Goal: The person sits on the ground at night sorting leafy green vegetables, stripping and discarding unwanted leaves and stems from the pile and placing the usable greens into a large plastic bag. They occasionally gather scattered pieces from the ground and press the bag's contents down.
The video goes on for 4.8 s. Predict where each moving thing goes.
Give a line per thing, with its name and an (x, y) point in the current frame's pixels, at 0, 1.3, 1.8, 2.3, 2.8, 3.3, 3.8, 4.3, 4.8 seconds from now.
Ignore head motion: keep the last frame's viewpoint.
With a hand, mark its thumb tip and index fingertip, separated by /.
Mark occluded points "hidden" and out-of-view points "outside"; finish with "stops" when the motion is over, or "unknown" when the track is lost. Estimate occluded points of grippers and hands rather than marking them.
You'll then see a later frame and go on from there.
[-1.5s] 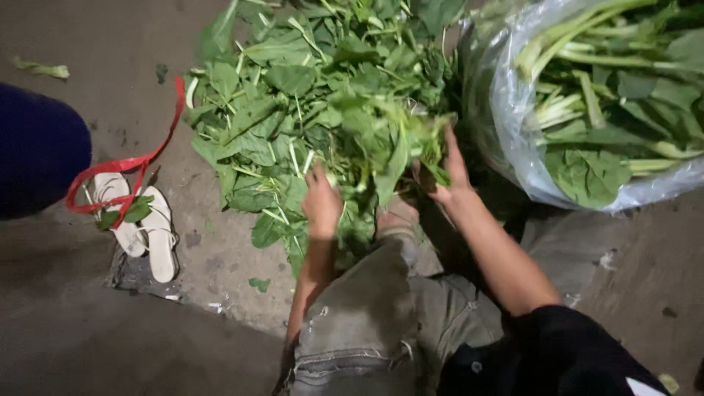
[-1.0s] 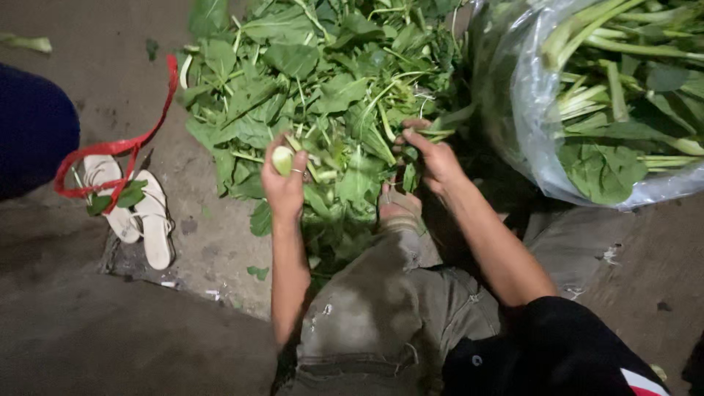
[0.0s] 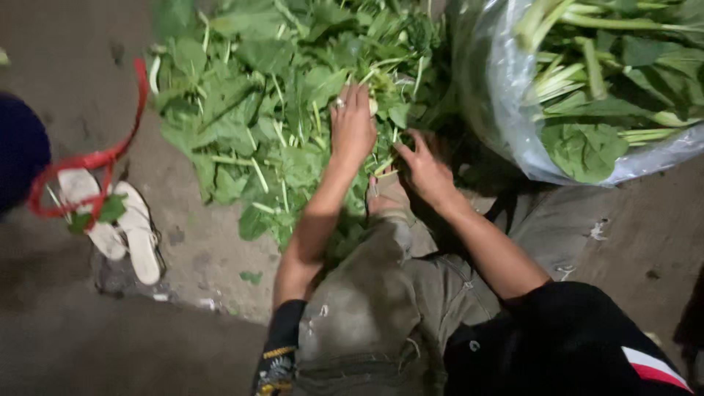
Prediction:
clear plastic bag of greens: (583, 82) (583, 82) (583, 82) (583, 82) (583, 82) (583, 82) (571, 46) (573, 52) (579, 75)
small bok choy with white base: (368, 107) (359, 176) (370, 185) hidden outside outside outside outside hidden
left hand: (366, 116)/(363, 86) (341, 152)/(338, 148) (319, 171)/(343, 141) (337, 167)/(357, 157) (337, 161)/(354, 153) (434, 153)/(428, 112) (505, 81)/(474, 15) (493, 109)/(485, 10) (324, 75)/(316, 49)
right hand: (403, 164)/(400, 148) (372, 181)/(371, 155) (361, 199)/(356, 160) (676, 215)/outside (591, 20)/outside (615, 72)/outside outside outside (399, 210)/(394, 196)

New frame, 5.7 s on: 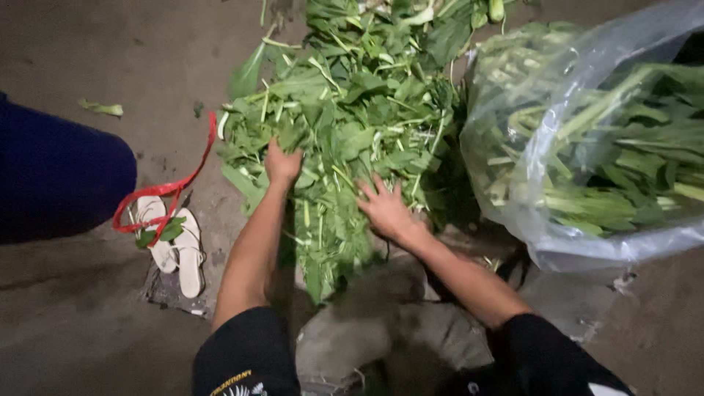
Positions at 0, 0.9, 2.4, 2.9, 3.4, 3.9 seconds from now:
pile of loose leaves and stems: (347, 126) (345, 122) (350, 110) (341, 100) (371, 87) (371, 87)
left hand: (304, 148)/(278, 132) (317, 275)/(311, 272) (321, 200)/(306, 203) (297, 213)/(290, 204) (355, 178)/(360, 173) (368, 200)/(364, 188)
right hand: (374, 218)/(359, 199) (383, 246)/(365, 226) (375, 245)/(365, 241) (419, 149)/(427, 140) (365, 233)/(349, 179) (377, 197)/(383, 164)

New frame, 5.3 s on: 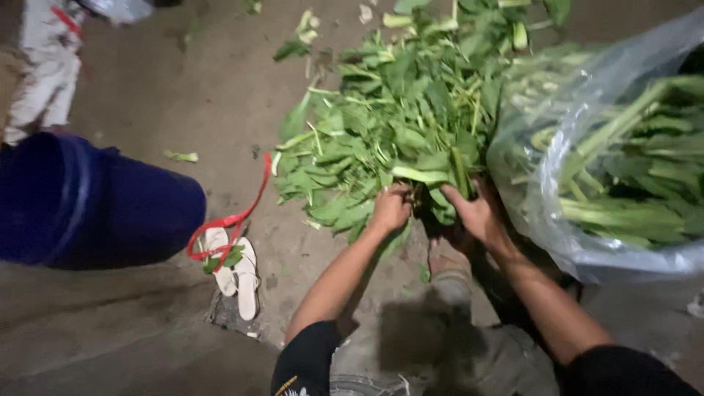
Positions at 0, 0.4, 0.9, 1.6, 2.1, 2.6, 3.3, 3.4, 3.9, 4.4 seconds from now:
pile of loose leaves and stems: (396, 121) (407, 137) (393, 161) (415, 148) stops
bunch of long leafy stalks: hidden hidden hidden hidden hidden hidden (422, 251) (420, 249) (436, 233) (396, 222)
left hand: (413, 196)/(412, 179) (312, 161)/(322, 168) (351, 175)/(362, 170) (401, 221)/(404, 211) (417, 227)/(418, 224) (396, 208)/(400, 201) (426, 209)/(435, 209) (419, 210)/(431, 212) (455, 241)/(455, 215) (377, 185)/(378, 181)
right hand: (445, 193)/(457, 178) (444, 232)/(447, 220) (459, 232)/(462, 211) (479, 248)/(476, 234) (478, 274)/(475, 253) (474, 244)/(467, 221) (432, 281)/(428, 251) (429, 290)/(420, 263) (441, 252)/(438, 230) (442, 234)/(457, 196)

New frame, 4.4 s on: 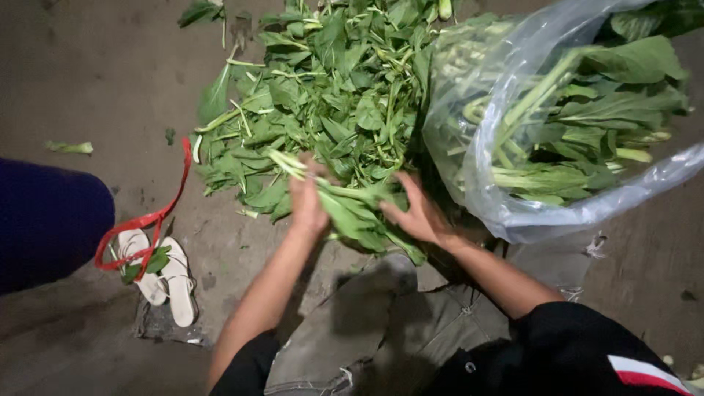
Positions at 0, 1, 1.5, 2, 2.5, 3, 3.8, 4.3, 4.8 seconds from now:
pile of loose leaves and stems: (324, 99) (324, 99) (329, 130) (318, 117) (314, 137) (323, 137) stops
bunch of long leafy stalks: (336, 200) (264, 191) (271, 194) (260, 194) (270, 203) (256, 199) (314, 160) (274, 151) (216, 172)
left hand: (312, 163)/(313, 159) (237, 146)/(234, 131) (247, 151)/(251, 143) (237, 154)/(240, 146) (245, 165)/(248, 158) (232, 160)/(234, 154) (319, 145)/(310, 136) (295, 142)/(284, 145) (177, 142)/(188, 136)
right hand: (382, 208)/(393, 169) (346, 230)/(338, 225) (357, 215)/(338, 191) (348, 193)/(340, 159) (387, 105)/(414, 60) (348, 241)/(322, 232) (362, 216)/(362, 200) (376, 198)/(381, 177) (403, 179)/(402, 159)

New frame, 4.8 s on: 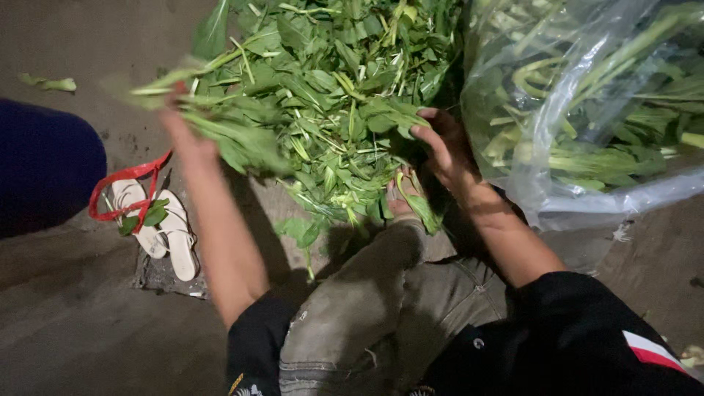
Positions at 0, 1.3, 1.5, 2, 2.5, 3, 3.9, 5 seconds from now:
pile of loose leaves and stems: (336, 93) (337, 79) (341, 78) (327, 100) (326, 103) (325, 110) (366, 39) (366, 39)
bunch of long leafy stalks: (215, 121) (208, 137) (235, 122) (198, 117) (217, 121) (198, 123) (306, 100) (220, 118)
left hand: (170, 84)/(182, 77) (128, 96)/(145, 77) (186, 86)/(194, 76) (179, 93)/(184, 88) (188, 71)/(199, 76) (182, 82)/(180, 81) (291, 50)/(275, 34) (192, 64)/(175, 45)
right hand: (421, 143)/(423, 119) (386, 26)/outside (354, 86)/(364, 48) (360, 220)/(345, 207) (324, 80)/(368, 33) (366, 185)/(326, 174) (354, 111)/(359, 63) (363, 119)/(372, 109)

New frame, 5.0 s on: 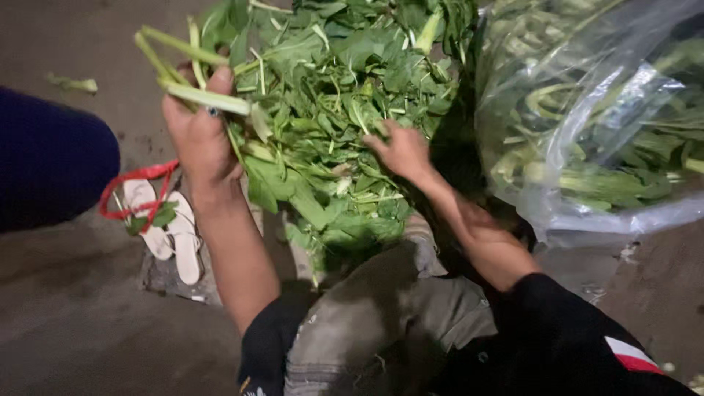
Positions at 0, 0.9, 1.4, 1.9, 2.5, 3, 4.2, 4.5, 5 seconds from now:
clear plastic bag of greens: (596, 119) (596, 119) (596, 119) (596, 119) (596, 119) (596, 119) (596, 119) (639, 114) (631, 112)
bunch of long leafy stalks: (242, 126) (337, 118) (360, 137) (361, 126) (396, 126) (402, 137) outside outside (581, 51)
left hand: (221, 74)/(205, 56) (351, 112)/(347, 107) (378, 141)/(375, 111) (343, 108)/(337, 84) (366, 122)/(380, 113) (344, 120)/(365, 103) (418, 112)/(412, 97) (594, 20)/outside outside
right hand: (374, 134)/(383, 125) (412, 125)/(410, 113) (357, 178)/(371, 125) (374, 165)/(372, 144) (381, 151)/(387, 125) (381, 136)/(388, 120) outside outside (576, 1)/outside

